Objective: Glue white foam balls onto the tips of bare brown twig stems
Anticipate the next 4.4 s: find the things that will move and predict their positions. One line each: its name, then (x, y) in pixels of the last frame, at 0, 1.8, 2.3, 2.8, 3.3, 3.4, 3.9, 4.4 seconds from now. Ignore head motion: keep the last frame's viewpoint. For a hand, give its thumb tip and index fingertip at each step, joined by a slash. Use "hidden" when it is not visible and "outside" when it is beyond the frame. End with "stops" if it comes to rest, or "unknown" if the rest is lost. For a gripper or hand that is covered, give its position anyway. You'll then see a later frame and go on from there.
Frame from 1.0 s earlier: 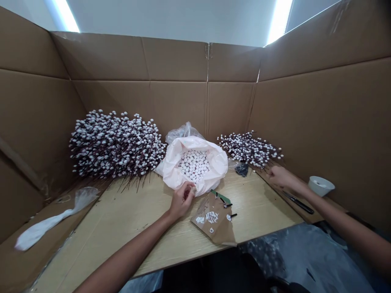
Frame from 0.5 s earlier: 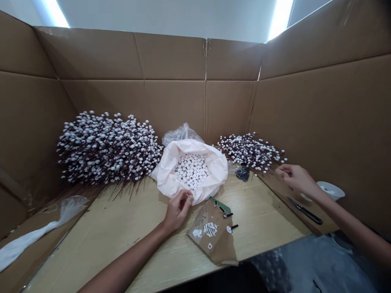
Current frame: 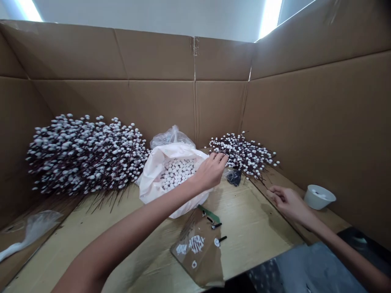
brown twig stem with white foam balls: (259, 176) (255, 168) (250, 170) (246, 169) (250, 169) (251, 169) (252, 161) (266, 155)
right hand: (268, 194)/(269, 199) (261, 181)/(262, 191) (253, 183)/(256, 191) (252, 189)/(250, 190) (252, 186)/(255, 193) (253, 184)/(256, 192) (251, 172)/(251, 177) (266, 173)/(266, 178)

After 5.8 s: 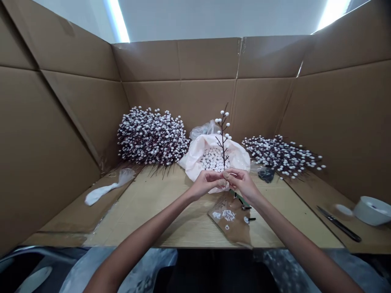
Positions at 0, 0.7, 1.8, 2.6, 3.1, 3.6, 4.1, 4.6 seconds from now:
brown twig stem with white foam balls: (223, 140) (208, 153) (211, 154) (210, 153) (211, 153) (210, 153) (211, 150) (213, 149)
left hand: (229, 183)/(229, 184) (215, 186)/(212, 186) stops
right hand: (223, 174)/(222, 177) (261, 158)/(253, 157) (259, 161)/(254, 161) (253, 167)/(255, 165) (252, 166)/(254, 166) (252, 167)/(254, 167) (248, 169)/(251, 170) (245, 174)/(246, 173)

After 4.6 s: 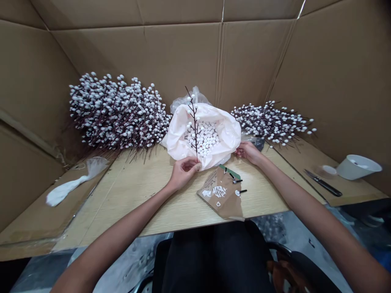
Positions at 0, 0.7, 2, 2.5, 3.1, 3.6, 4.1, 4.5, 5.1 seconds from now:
brown twig stem with white foam balls: (195, 124) hidden (138, 205) stops
clear plastic piping bag of white glue: (72, 185) (72, 185) (72, 185) (78, 188) (58, 186) (161, 160) (207, 151) (203, 148) (204, 147)
left hand: (202, 166)/(200, 164) (152, 177)/(151, 178) unknown
right hand: (233, 148)/(234, 147) (238, 155)/(237, 153) (237, 157)/(236, 156) (236, 157)/(235, 156) (235, 154)/(236, 150) (202, 145)/(197, 120) (200, 141)/(203, 144) (204, 139)/(207, 143) (209, 141)/(216, 140)

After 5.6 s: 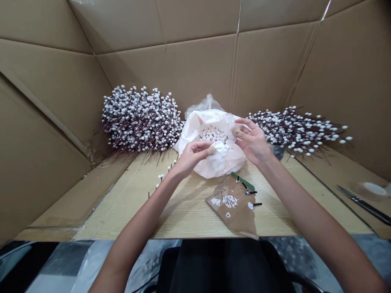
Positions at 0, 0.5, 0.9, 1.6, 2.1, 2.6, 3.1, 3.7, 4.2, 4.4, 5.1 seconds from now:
clear plastic piping bag of white glue: (221, 148) (210, 149) (212, 151) (215, 155) (214, 152) (216, 156) stops
left hand: (216, 152)/(216, 147) (209, 147)/(203, 142) (209, 150)/(208, 141) (214, 152)/(210, 149) (211, 149)/(211, 146) (218, 156)/(215, 152) (220, 160)/(212, 155) (218, 156)/(220, 163) (221, 158)/(222, 168) stops
right hand: (232, 132)/(237, 123) (224, 143)/(220, 133) (216, 151)/(225, 146) (214, 156)/(230, 148) (217, 148)/(230, 145) (215, 150)/(225, 145) (220, 155)/(223, 151) (215, 147)/(229, 144) stops

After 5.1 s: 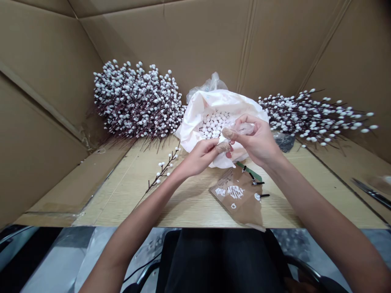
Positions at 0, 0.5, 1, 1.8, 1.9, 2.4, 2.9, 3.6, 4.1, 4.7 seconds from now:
clear plastic piping bag of white glue: (224, 146) (223, 140) (225, 148) (228, 147) (228, 147) (231, 142) (228, 146) (230, 143) (232, 141) (233, 140)
left hand: (227, 147)/(231, 157) (219, 133)/(224, 134) (233, 149)/(235, 159) (230, 152)/(232, 160) (231, 152)/(234, 161) (235, 148)/(239, 156) (230, 146)/(231, 155) (233, 146)/(235, 159) (233, 146)/(237, 157) (231, 148)/(230, 158)
right hand: (225, 133)/(238, 131) (230, 134)/(231, 126) (224, 137)/(234, 133) (223, 136)/(233, 130) (223, 136)/(233, 132) (230, 130)/(238, 126) (224, 135)/(235, 132) (229, 130)/(240, 127) (233, 128)/(245, 125) (234, 129)/(243, 123)

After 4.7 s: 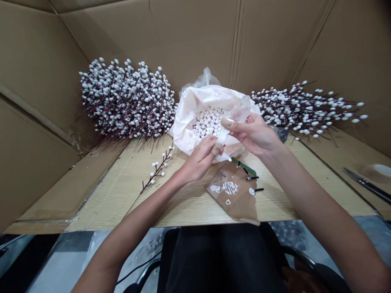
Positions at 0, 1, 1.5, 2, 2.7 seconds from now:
clear plastic piping bag of white glue: (224, 137) (219, 161) (218, 164) stops
left hand: (222, 145)/(221, 156) (210, 175)/(222, 174) (205, 176)/(218, 176) (205, 177)/(215, 178) (207, 176)/(215, 178)
right hand: (224, 126)/(233, 119) (218, 158)/(221, 147) (217, 161)/(219, 150) (216, 161)/(219, 152) (216, 162)/(218, 154)

